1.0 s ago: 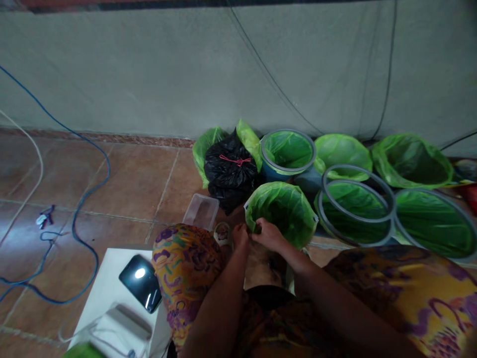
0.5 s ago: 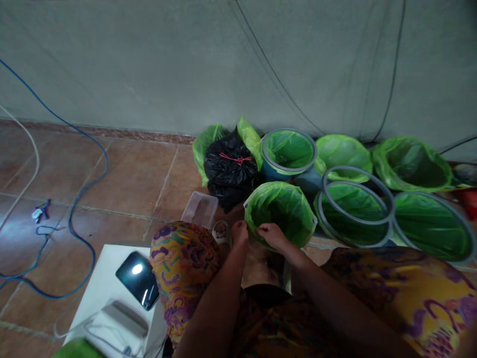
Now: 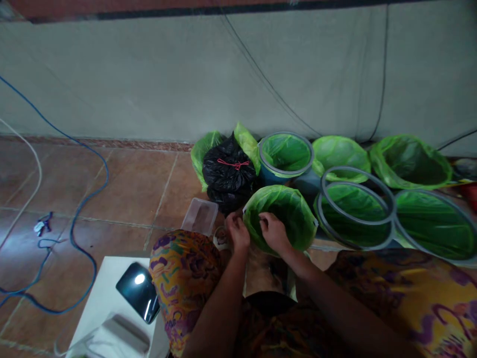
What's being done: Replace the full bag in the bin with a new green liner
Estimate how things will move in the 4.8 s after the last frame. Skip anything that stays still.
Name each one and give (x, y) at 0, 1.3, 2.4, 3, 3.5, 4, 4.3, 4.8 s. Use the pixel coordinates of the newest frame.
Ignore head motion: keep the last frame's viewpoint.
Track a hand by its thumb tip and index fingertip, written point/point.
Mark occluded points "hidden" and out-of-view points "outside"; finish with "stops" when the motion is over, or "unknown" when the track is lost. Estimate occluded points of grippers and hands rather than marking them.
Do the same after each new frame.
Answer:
green bin liner: (280, 219) (278, 227) (264, 215) (263, 211) stops
left hand: (239, 217)/(238, 210) (246, 198)/(248, 196) (238, 198)/(237, 196) (266, 248)/(267, 239) (269, 247)/(271, 237) (262, 244)/(267, 240) (263, 246)/(268, 241) (270, 238)/(272, 224)
right hand: (262, 223)/(257, 217) (269, 186)/(269, 193) (283, 198)/(287, 190) (298, 219)/(294, 225) (291, 223)/(293, 227) (296, 221)/(295, 221) (295, 215)/(294, 206) (296, 203)/(297, 198)

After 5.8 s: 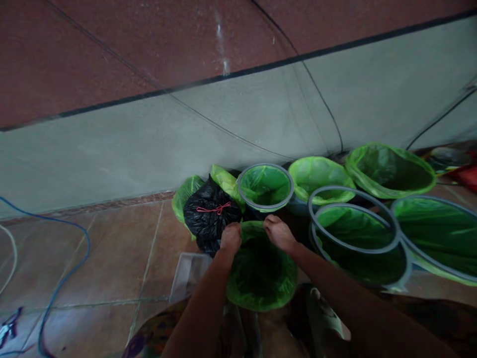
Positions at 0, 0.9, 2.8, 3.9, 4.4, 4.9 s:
gray plastic bin rim ring: (354, 220) (354, 220) (280, 238) (255, 257) (258, 259) (257, 261)
left hand: (235, 236)/(242, 236) (245, 229)/(243, 226) (226, 229)/(221, 226) (208, 251)/(212, 251) (218, 259)/(220, 257) (221, 262)/(220, 259)
right hand: (267, 229)/(264, 233) (267, 231)/(266, 229) (306, 271)/(307, 273) (284, 269)/(285, 279) (288, 270)/(286, 279) (291, 272)/(296, 279)

